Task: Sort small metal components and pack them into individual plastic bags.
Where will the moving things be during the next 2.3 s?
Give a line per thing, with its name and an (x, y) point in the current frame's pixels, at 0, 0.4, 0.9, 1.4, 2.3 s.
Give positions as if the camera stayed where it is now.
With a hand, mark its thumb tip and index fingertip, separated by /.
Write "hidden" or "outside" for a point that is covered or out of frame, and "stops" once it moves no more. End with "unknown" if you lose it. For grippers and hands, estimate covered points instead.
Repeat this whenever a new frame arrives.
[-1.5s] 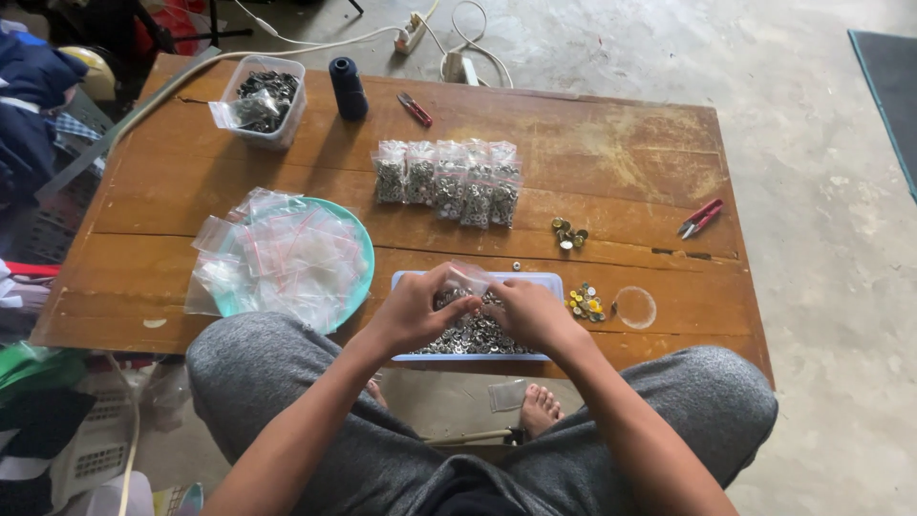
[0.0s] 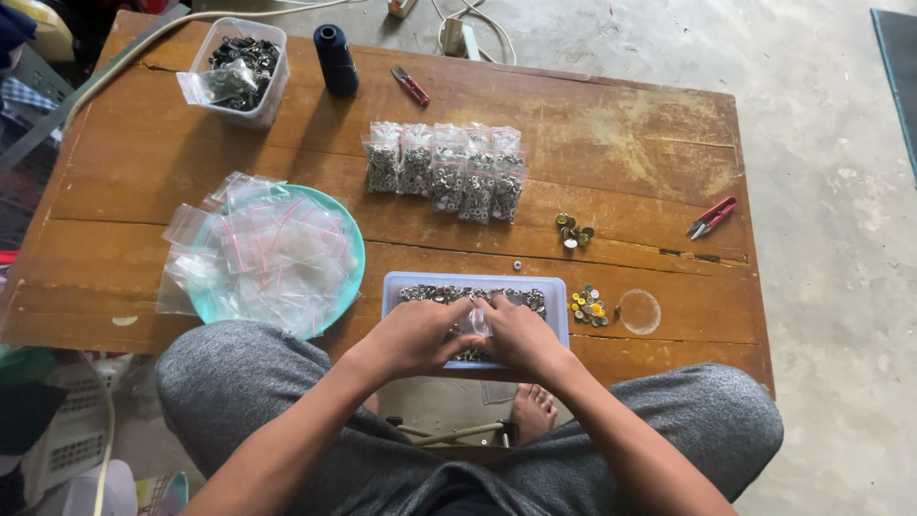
small clear zip bag: (476, 318) (475, 308) (472, 310) (439, 299) (452, 308)
left hand: (476, 340)/(466, 318) (473, 329)/(464, 306) (471, 331)/(463, 309) (459, 313)/(446, 307) (473, 316)/(462, 307)
right hand: (477, 342)/(480, 308) (496, 308)/(490, 301) (494, 313)/(485, 305) (493, 308)/(490, 307) (485, 318)/(478, 304)

